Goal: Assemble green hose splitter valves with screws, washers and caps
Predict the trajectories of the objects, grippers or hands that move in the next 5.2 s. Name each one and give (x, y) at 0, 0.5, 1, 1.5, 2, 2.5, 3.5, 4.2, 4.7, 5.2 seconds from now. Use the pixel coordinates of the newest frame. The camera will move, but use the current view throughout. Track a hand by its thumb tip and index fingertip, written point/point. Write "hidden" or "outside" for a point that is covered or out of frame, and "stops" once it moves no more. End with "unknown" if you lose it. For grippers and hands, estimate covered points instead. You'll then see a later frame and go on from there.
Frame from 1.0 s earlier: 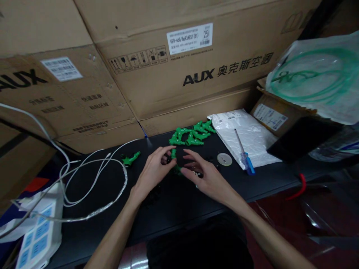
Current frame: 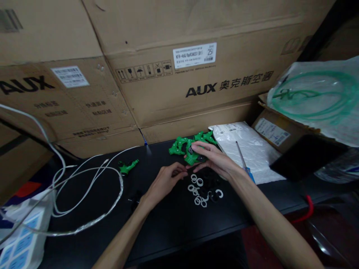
green hose splitter valve: (191, 155) (176, 173) (177, 176) (177, 178) (176, 179) (178, 177) (181, 151) (184, 155) (174, 171) (176, 175)
left hand: (187, 173)/(189, 171) (167, 159)/(167, 159) (170, 161)/(170, 163) (172, 162)/(174, 165) (171, 161)/(175, 167) (174, 162)/(174, 165) (179, 178)/(178, 175) (182, 185)/(182, 184) (170, 159)/(170, 158) (172, 161)/(171, 163)
right hand: (191, 147)/(189, 148) (170, 161)/(168, 168) (170, 167)/(169, 172) (170, 162)/(168, 175) (172, 162)/(168, 172) (173, 161)/(172, 168) (185, 150)/(183, 143) (183, 151)/(182, 143) (171, 167)/(168, 167) (170, 169)/(167, 169)

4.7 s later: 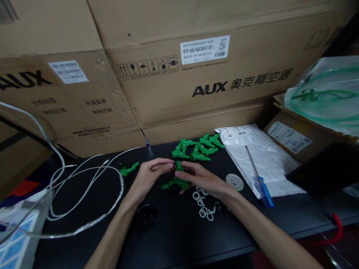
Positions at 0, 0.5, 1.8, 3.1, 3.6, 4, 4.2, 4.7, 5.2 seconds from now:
green hose splitter valve: (178, 179) (180, 183) (185, 184) (174, 166) (177, 162) (176, 165) (169, 169) (172, 182) (169, 179)
left hand: (173, 165)/(174, 162) (176, 167)/(175, 168) (179, 168)/(183, 167) (165, 158)/(165, 155) (174, 162)/(174, 156) (175, 163)/(177, 164) (170, 164)/(170, 166) (175, 175)/(178, 170) (170, 171)/(174, 168)
right hand: (175, 174)/(171, 173) (173, 176)/(170, 175) (183, 165)/(179, 178) (183, 162)/(180, 157) (182, 165)/(181, 157) (182, 172)/(178, 160) (188, 181)/(185, 173) (198, 199)/(194, 197) (186, 179)/(185, 178)

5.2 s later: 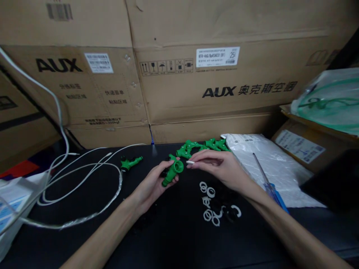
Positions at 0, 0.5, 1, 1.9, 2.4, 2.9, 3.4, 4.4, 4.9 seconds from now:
green hose splitter valve: (173, 170) (177, 174) (179, 177) (180, 180) (183, 176) (181, 171) stops
white ring washer: (191, 162) (188, 171) (187, 174) (187, 176) (189, 178) (187, 172) stops
left hand: (175, 161)/(180, 161) (180, 167)/(184, 165) (182, 169)/(186, 174) (185, 171)/(187, 176) (186, 171)/(185, 171) (185, 168)/(186, 167) (183, 167)/(184, 171) (185, 169)/(183, 167) (184, 169)/(185, 169)
right hand: (193, 168)/(191, 167) (192, 177)/(191, 174) (189, 180)/(189, 178) (189, 179)/(186, 181) (187, 181)/(187, 174) (188, 173)/(190, 171) (190, 179)/(183, 174) (186, 181)/(185, 179) (189, 177)/(184, 177)

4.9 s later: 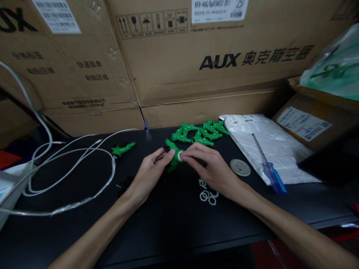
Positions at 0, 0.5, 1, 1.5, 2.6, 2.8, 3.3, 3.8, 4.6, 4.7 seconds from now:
white ring washer: (181, 155) (177, 159) (178, 161) (178, 160) (175, 157) (173, 151) (178, 148) (176, 146) hidden hidden
black threaded cap: hidden hidden hidden hidden hidden hidden (218, 168) (186, 146) (181, 154) (181, 155)
left hand: (178, 152)/(179, 152) (179, 160)/(167, 140) (179, 163)/(182, 149) (180, 162)/(181, 148) (177, 157)/(179, 144) (179, 158)/(175, 140) (181, 156)/(176, 144) (170, 148)/(176, 142) (176, 152)/(164, 140) (176, 153)/(163, 141)
right hand: (183, 159)/(178, 160) (182, 161)/(182, 153) (181, 162)/(180, 159) (181, 163)/(184, 164) (193, 149)/(194, 155) (213, 158)/(210, 159) (221, 174)/(216, 173) (185, 153)/(180, 143) (184, 161)/(179, 153) (184, 161)/(178, 152)

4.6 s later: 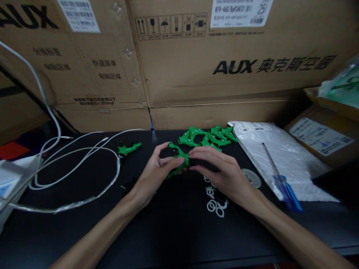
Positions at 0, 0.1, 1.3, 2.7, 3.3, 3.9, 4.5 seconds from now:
left hand: (186, 158)/(172, 144) (186, 159)/(171, 144) (186, 160)/(175, 146) (186, 160)/(178, 145) (185, 162)/(178, 145) (186, 161)/(179, 146) (188, 162)/(183, 152)
right hand: (194, 167)/(189, 159) (194, 168)/(189, 159) (196, 164)/(193, 163) (189, 177)/(187, 158) (189, 174)/(190, 168) (189, 173)/(190, 166) (193, 169)/(196, 170)

